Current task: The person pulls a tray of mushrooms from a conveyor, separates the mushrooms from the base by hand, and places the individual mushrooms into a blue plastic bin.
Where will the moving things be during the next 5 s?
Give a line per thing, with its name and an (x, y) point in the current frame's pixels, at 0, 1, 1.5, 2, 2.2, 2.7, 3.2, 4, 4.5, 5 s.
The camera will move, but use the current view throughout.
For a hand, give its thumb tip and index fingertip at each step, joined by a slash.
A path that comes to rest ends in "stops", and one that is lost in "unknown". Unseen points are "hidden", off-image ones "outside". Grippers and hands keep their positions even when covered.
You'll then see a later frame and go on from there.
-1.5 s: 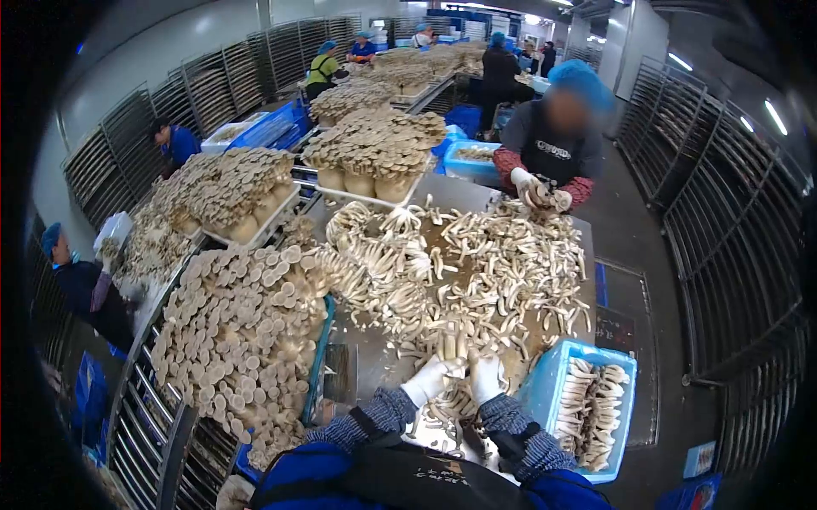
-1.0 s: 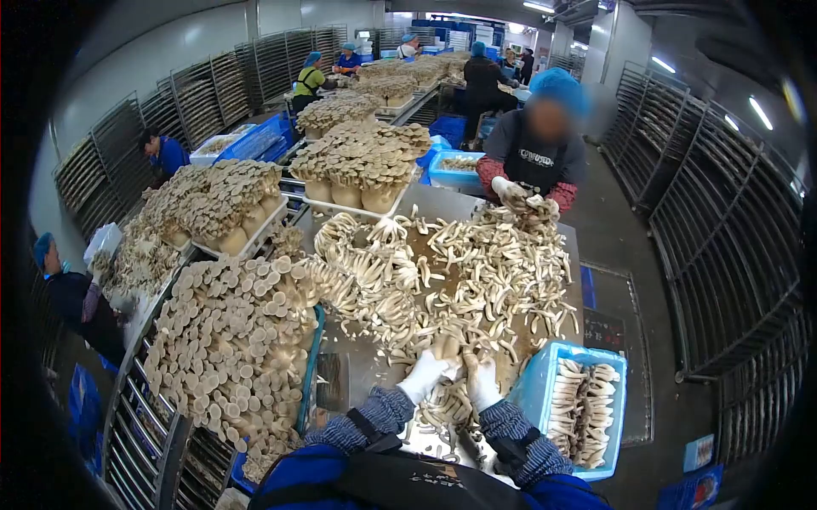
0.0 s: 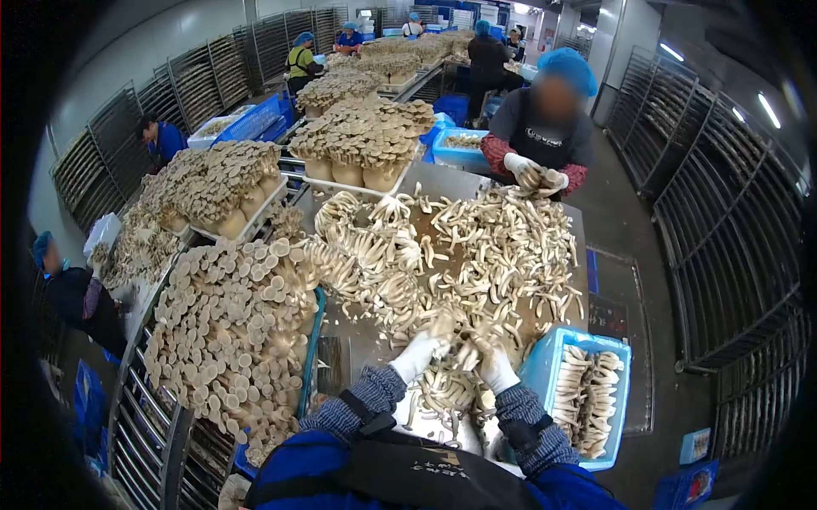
small mushroom cluster: (443, 326) (451, 347) hidden hidden hidden hidden hidden hidden hidden hidden
large mushroom cluster: (397, 295) (397, 295) (390, 281) (396, 298) (430, 312) (443, 327) (446, 336) (448, 335) (450, 340) (445, 343)
left hand: (446, 344)/(450, 331) (458, 355)/(458, 350) (400, 304)/(404, 273) (402, 313)/(389, 296) (423, 330)/(419, 312) (440, 343)/(424, 319) (430, 340)/(427, 328) (446, 347)/(434, 326) (445, 350)/(447, 329) (429, 343)/(436, 333)
right hand: (475, 340)/(465, 346) (456, 336)/(453, 338) (403, 364)/(402, 352) (440, 311)/(443, 303) (432, 320)/(436, 311) (451, 345)/(459, 330) (464, 353)/(470, 342) (464, 352)/(471, 344) (471, 346)/(468, 352) (468, 352)/(465, 346)

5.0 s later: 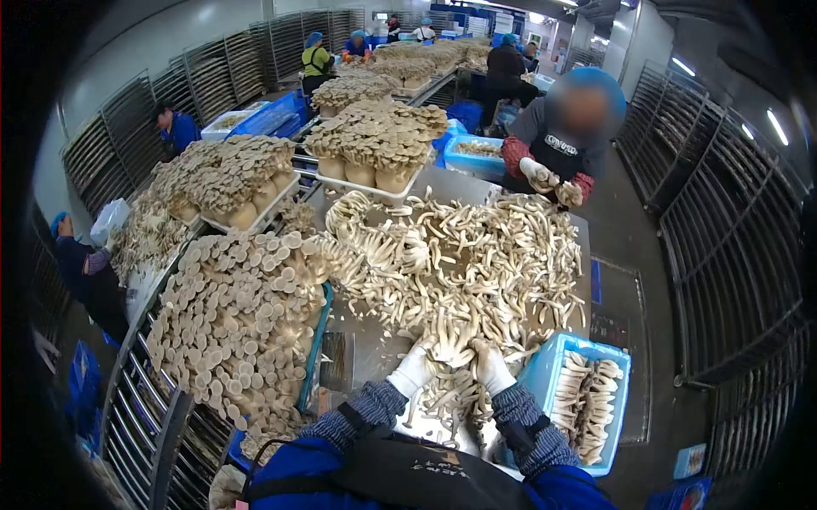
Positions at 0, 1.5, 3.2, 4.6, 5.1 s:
left hand: (433, 341)/(441, 331) (447, 339)/(448, 330) (443, 347)/(442, 335) (450, 343)/(448, 332) (424, 327)/(420, 315)
right hand: (472, 352)/(468, 346) (467, 345)/(465, 343) (457, 353)/(456, 338) (473, 345)/(464, 335) (452, 314)/(455, 311)

